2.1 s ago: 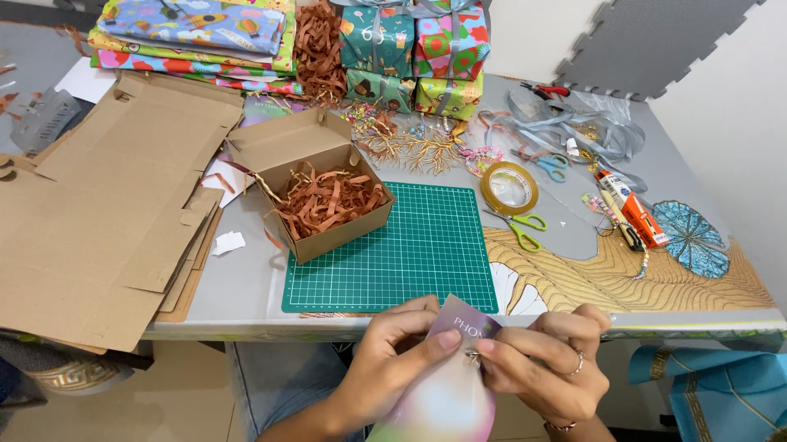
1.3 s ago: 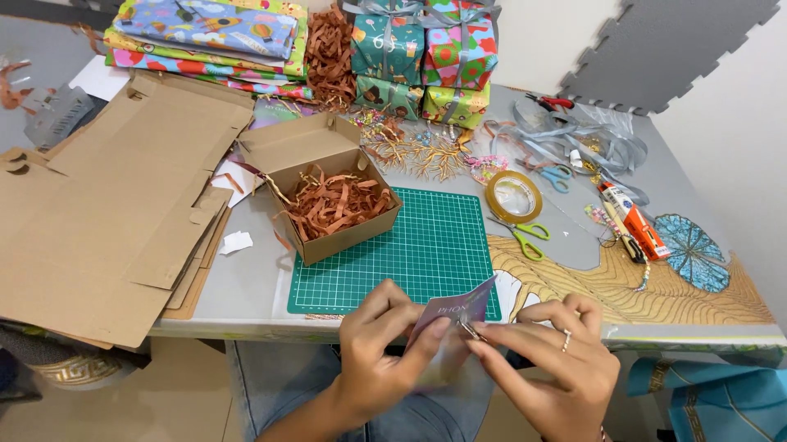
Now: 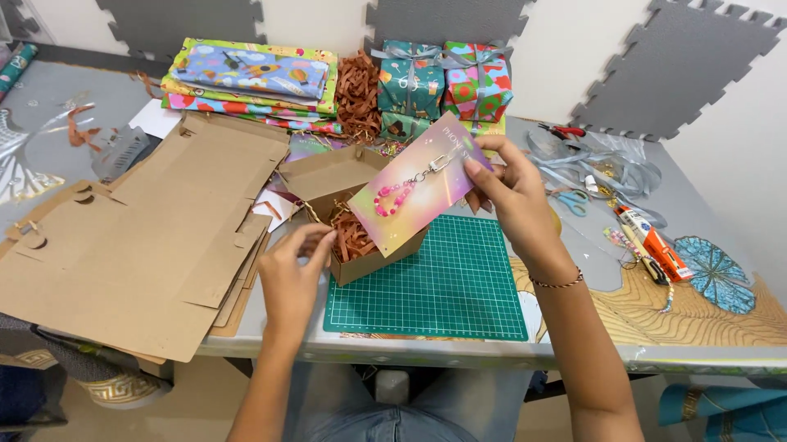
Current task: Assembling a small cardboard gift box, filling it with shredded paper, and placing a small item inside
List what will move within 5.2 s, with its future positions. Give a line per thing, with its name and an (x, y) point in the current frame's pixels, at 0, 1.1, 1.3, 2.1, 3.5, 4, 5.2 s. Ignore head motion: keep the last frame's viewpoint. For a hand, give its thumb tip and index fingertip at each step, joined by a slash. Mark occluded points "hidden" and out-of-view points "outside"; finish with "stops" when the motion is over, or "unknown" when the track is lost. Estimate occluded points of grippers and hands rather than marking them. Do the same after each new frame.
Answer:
small brown cardboard gift box: (359, 223) (359, 223) (359, 223) (359, 223) (408, 260) (417, 255) (423, 265)
pastel card with pink bead charm: (418, 184) (375, 228) (381, 221) (415, 296) stops
left hand: (334, 235)/(333, 231) (339, 240)/(333, 223) (341, 237)/(355, 234) (326, 234)/(335, 229) (388, 266)/(391, 265) (395, 264)/(410, 251) (365, 217)/(348, 191)
right hand: (471, 166)/(467, 150) (395, 211)/(397, 205) (399, 203)/(404, 194) (467, 208)/(468, 215) (474, 237)/(482, 218) (471, 245)/(498, 201) (496, 252)/(529, 220)

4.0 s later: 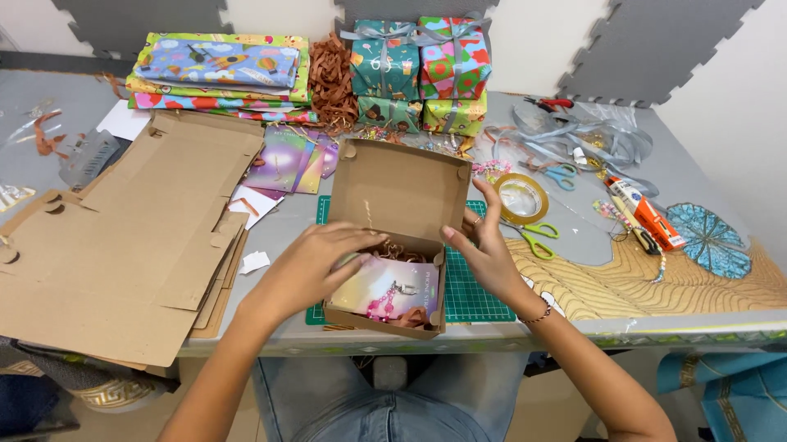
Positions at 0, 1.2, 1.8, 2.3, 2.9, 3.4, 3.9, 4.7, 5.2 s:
small brown cardboard gift box: (393, 246) (398, 254) (389, 282) (393, 281) (396, 274) (396, 274) (399, 271) stops
left hand: (366, 257)/(382, 242) (330, 211)/(308, 185) (328, 295)/(352, 276) (338, 319)/(356, 290) (346, 299)/(356, 283) (359, 319)/(358, 285) (355, 302)/(357, 286) (375, 298)/(376, 268) (372, 299)/(374, 270)
right hand: (447, 231)/(472, 184) (471, 237)/(501, 202) (461, 305)/(437, 323) (458, 327)/(437, 325) (450, 316)/(438, 304) (435, 324)/(441, 299) (437, 306)/(444, 289) (453, 314)/(445, 290) (444, 304)/(439, 293)

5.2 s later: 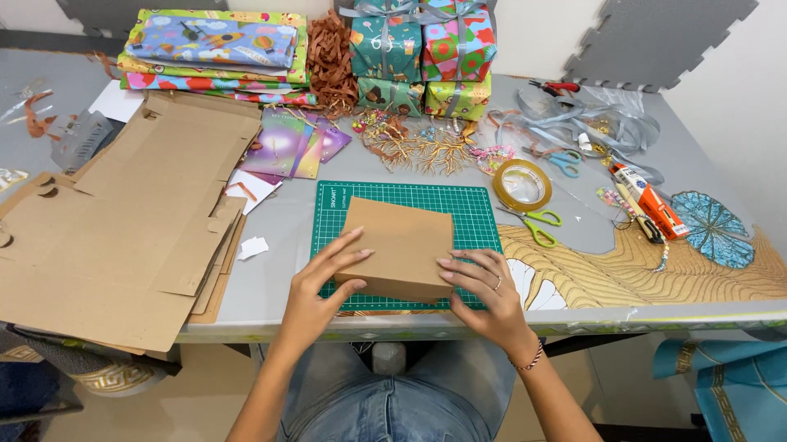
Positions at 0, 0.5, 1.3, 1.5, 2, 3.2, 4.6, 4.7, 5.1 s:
small brown cardboard gift box: (396, 248) (395, 261) (386, 260) (388, 258) (393, 265) (400, 271) (397, 259) stops
left hand: (370, 280)/(372, 251) (381, 298)/(363, 254) (412, 319)/(371, 267) (414, 317)/(376, 265) (411, 318)/(376, 270) (417, 329)/(378, 270) (415, 321)/(412, 326) (415, 318)/(409, 325) (411, 325)/(416, 323)
right hand: (443, 286)/(438, 275) (437, 302)/(436, 301) (408, 311)/(400, 300) (411, 318)/(397, 299) (417, 327)/(399, 309) (420, 346)/(413, 335) (444, 310)/(442, 312) (440, 313)/(438, 316) (421, 322)/(429, 321)

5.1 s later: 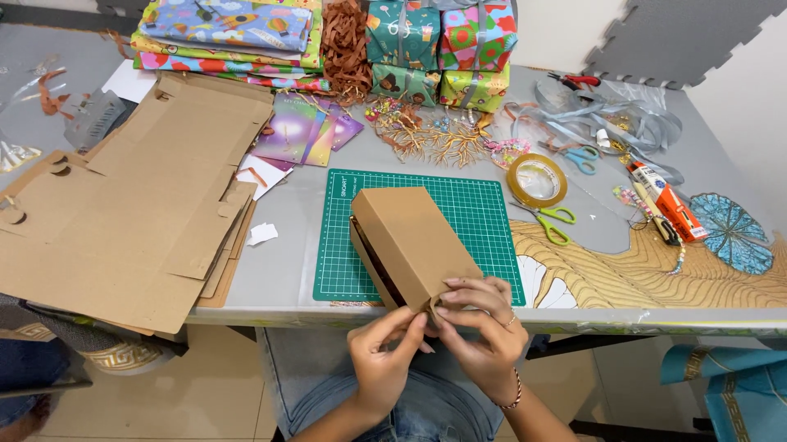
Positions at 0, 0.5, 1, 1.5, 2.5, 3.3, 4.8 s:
small brown cardboard gift box: (412, 249) (411, 249) (408, 253) (410, 253) (411, 253) (432, 258) (429, 269)
left hand: (423, 317)/(427, 315) (422, 338)/(415, 296) (424, 349)/(424, 314) (377, 329)/(369, 312) (383, 313)/(383, 296) (380, 301)/(372, 282) (391, 284)/(384, 236)
right hand: (434, 314)/(441, 314) (433, 311)/(442, 305) (431, 314)/(437, 280) (429, 299)/(431, 282) (417, 314)/(405, 308) (450, 306)/(453, 285) (456, 291)/(459, 241)

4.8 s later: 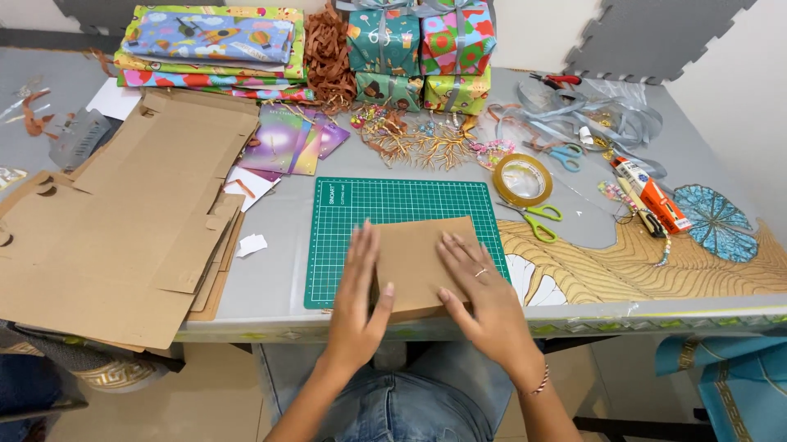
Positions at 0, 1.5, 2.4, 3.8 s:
bunch of folded blue and yellow wrapping papers: (211, 41) (211, 41) (211, 41) (223, 15)
left hand: (383, 284)/(375, 237) (372, 250)/(349, 203) (285, 88)/(286, 105) (263, 77)/(261, 79)
right hand: (448, 289)/(449, 239) (465, 259)/(496, 211) (433, 306)/(445, 269) (444, 308)/(450, 273)

